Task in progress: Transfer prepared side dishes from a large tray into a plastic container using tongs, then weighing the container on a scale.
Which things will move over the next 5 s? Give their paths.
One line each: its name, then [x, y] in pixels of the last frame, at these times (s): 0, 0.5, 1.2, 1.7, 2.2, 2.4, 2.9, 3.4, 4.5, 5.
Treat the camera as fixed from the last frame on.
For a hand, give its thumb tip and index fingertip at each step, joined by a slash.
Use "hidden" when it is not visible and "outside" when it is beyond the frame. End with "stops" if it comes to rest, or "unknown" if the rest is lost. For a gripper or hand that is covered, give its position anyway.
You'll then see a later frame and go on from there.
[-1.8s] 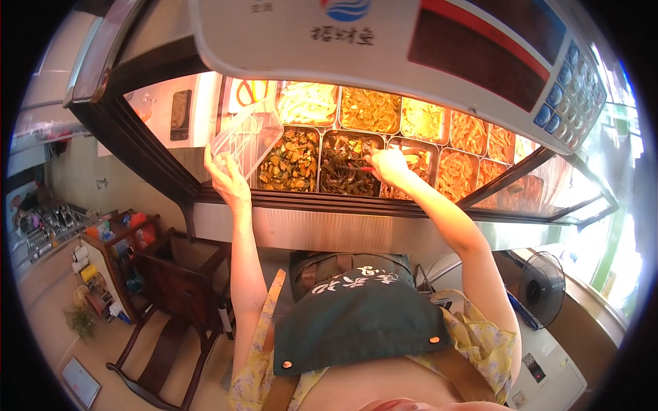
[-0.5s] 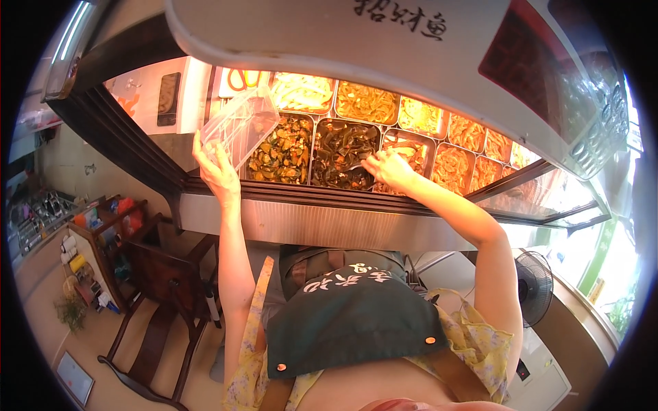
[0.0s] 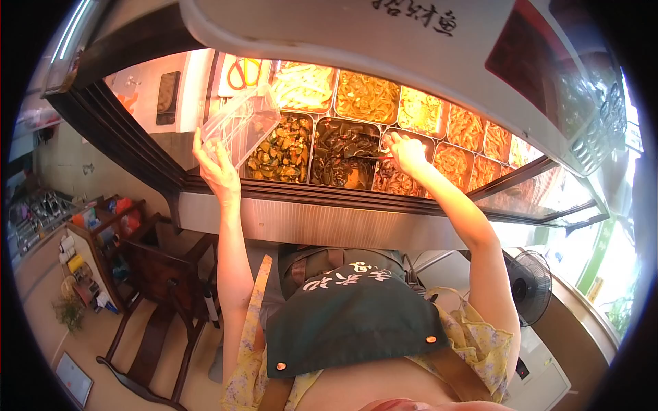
clear plastic container: [242, 124] [241, 125] [245, 123] [243, 126] [246, 120] [263, 105] [300, 100] [335, 113] [311, 97] [328, 109]
red-handled metal tongs: [380, 154] [378, 155] [363, 161] [361, 162] [359, 152] [361, 155] [372, 154] [363, 143] [366, 141] [371, 124]
portion of dark seaweed strips: hidden hidden hidden hidden hidden hidden hidden [317, 115] [308, 98] [324, 108]
left hand: [219, 143]/[200, 130] [219, 143]/[201, 131] [222, 142]/[204, 128] [221, 142]/[204, 128] [222, 136]/[204, 124] [236, 117]/[222, 111] [297, 99]/[279, 86] [315, 98]/[316, 93] [284, 89]/[281, 87] [300, 94]/[296, 89]
right hand: [394, 157]/[387, 136] [393, 169]/[393, 148] [374, 167]/[378, 157] [372, 173]/[383, 160] [364, 162]/[372, 156] [369, 165]/[378, 159] [382, 168]/[380, 161] [366, 136]/[363, 147] [381, 152]/[374, 139] [398, 145]/[389, 121]

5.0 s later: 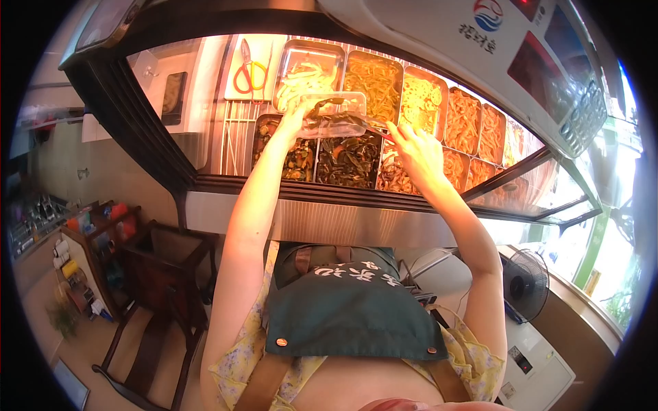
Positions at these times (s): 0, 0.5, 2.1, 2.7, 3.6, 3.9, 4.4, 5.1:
clear plastic container: [332, 114] [320, 104] [323, 102] [319, 101] [331, 113] [327, 105] [324, 107] [316, 97]
red-handled metal tongs: [376, 127] [379, 147] [364, 130] [383, 147] [394, 135] [387, 151] [384, 151] [405, 153]
portion of dark seaweed strips: [329, 113] [321, 107] [324, 104] [320, 102] [330, 113] [326, 105] [323, 107] [315, 98]
left hand: [306, 100]/[301, 95] [288, 93]/[289, 93] [286, 92]/[293, 91] [287, 91]/[290, 90] [302, 99]/[306, 97] [290, 93]/[295, 89] [292, 93]/[296, 91] [283, 88]/[299, 85]
right hand: [402, 147]/[394, 125] [384, 142]/[385, 135] [375, 141]/[375, 135] [405, 165]/[398, 147] [409, 154]/[410, 132] [395, 159]/[394, 152] [394, 166]/[392, 152] [410, 161]/[408, 148]

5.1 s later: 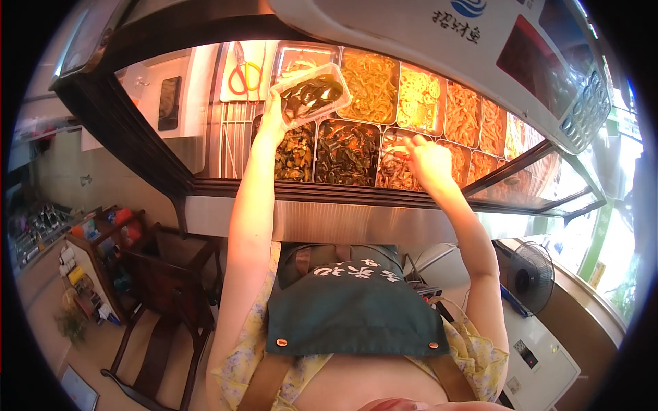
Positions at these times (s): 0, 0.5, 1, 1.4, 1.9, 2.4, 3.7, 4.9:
clear plastic container: [311, 95] [315, 101] [316, 100] [322, 108] [320, 92] hidden [307, 100] [301, 85]
red-handled metal tongs: [404, 149] [378, 161] [379, 154] [370, 138] [406, 125] hidden [393, 122] hidden
portion of dark seaweed strips: [311, 96] [314, 102] [315, 101] [322, 108] [320, 92] hidden [307, 100] [301, 86]
left hand: [277, 88]/[294, 83] [277, 93]/[285, 90] [278, 91]/[288, 88] [287, 94]/[295, 93] [280, 80]/[306, 73] [286, 102]/[286, 96] [275, 85]/[290, 80] [301, 90]/[288, 76]
right hand: [410, 156]/[407, 143] [387, 167]/[390, 159] [385, 160]/[386, 155] [398, 156]/[387, 134] [406, 136]/[417, 127] [356, 111]/[368, 109] [387, 129]/[397, 116] [395, 102]/[397, 88]

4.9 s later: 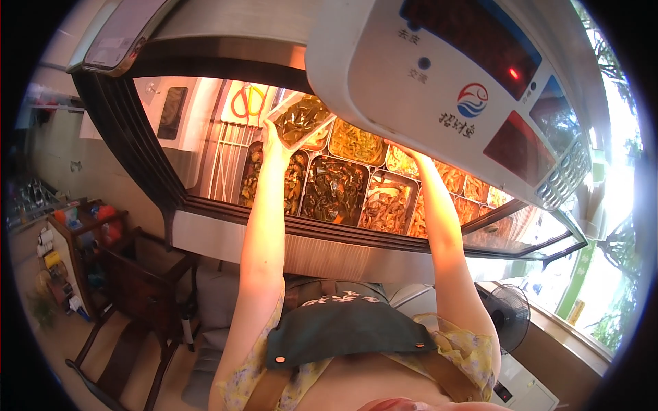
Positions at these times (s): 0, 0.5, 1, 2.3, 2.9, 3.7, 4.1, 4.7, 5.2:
clear plastic container: [300, 120] [299, 119] [294, 123] [283, 237] [319, 265] stops
red-handled metal tongs: hidden [384, 152] [382, 160] [382, 151] [379, 139] [368, 146] [373, 148] [368, 147] [371, 142]
portion of dark seaweed strips: [300, 120] [299, 119] [294, 123] [284, 236] [317, 262] stops
left hand: [300, 125]/[288, 108] [263, 116]/[288, 104] [259, 114]/[296, 107] [237, 221]/[252, 213] [286, 247]/[279, 237] [237, 242]/[238, 231] [240, 238]/[241, 226] [248, 234]/[249, 224] [252, 232]/[253, 222]
right hand: [386, 145]/[390, 132] [386, 151]/[388, 138] [386, 164]/[387, 146] [385, 159]/[391, 145] [383, 148]/[390, 144] [370, 149]/[377, 151] [382, 159]/[384, 153] [370, 152]/[377, 152] [372, 153]/[375, 152]

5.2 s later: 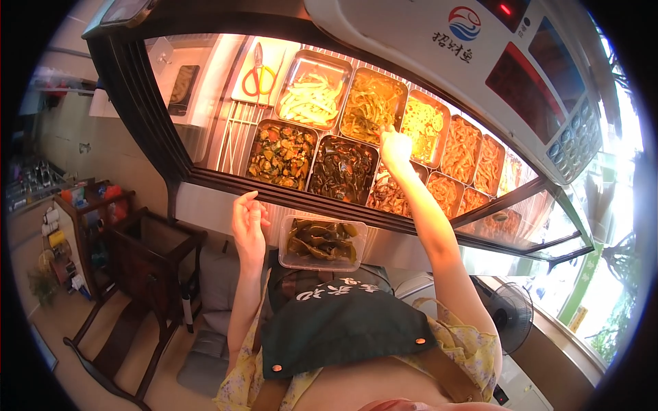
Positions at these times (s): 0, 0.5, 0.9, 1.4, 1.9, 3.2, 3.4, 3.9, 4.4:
red-handled metal tongs: [382, 125] [385, 122] [413, 130] [409, 127] [411, 135] [413, 166] [402, 172] [397, 182] [396, 179]
green vegetable strip: hidden hidden hidden hidden hidden [398, 173] [442, 335] hidden hidden
left hand: [255, 205]/[257, 194] [251, 207]/[252, 197] [256, 201]/[257, 191] [255, 202]/[257, 192] [346, 129]/[344, 118] [374, 164]/[382, 157] [423, 307]/[445, 303] outside outside
right hand: [384, 136]/[386, 135] [389, 133]/[393, 126] [421, 137]/[422, 133] [411, 125]/[413, 122] [428, 156]/[427, 138] [415, 192]/[428, 170] [408, 196]/[421, 174] [398, 202]/[409, 180] [396, 200]/[409, 178]

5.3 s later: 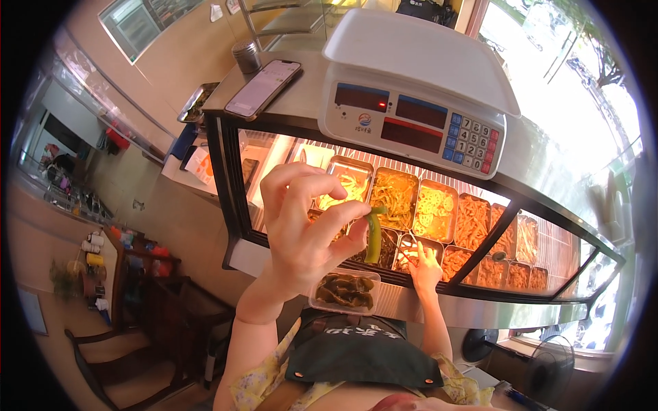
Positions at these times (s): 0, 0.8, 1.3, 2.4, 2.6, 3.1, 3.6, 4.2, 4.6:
clear plastic container: [344, 292] [344, 292] [344, 292] [344, 292] [344, 292] [344, 292] [344, 273] [327, 194] [332, 184]
red-handled metal tongs: [408, 248] [410, 246] [405, 244] [413, 246] [413, 243] [414, 249] [409, 230] [404, 207] [406, 209]
green vegetable strip: [374, 232] [444, 357] [432, 363] hidden hidden hidden hidden hidden hidden
portion of dark seaweed strips: [344, 292] [344, 292] [344, 292] [344, 292] [344, 292] [344, 292] [346, 274] [328, 196] [333, 185]
left hand: [357, 218]/[361, 208] [446, 369]/[435, 341] [441, 379]/[428, 360] [294, 256]/[291, 247] [291, 258]/[283, 261] [320, 288]/[310, 290] [317, 274]/[314, 254] [309, 208]/[309, 194] [315, 195]/[315, 186]
right hand: [411, 263]/[421, 244] [411, 261]/[420, 243] [411, 261]/[419, 242] [411, 262]/[422, 244] [411, 260]/[422, 241] [413, 262]/[423, 241] [411, 250]/[426, 234] [406, 216]/[413, 211] [413, 216]/[419, 206]

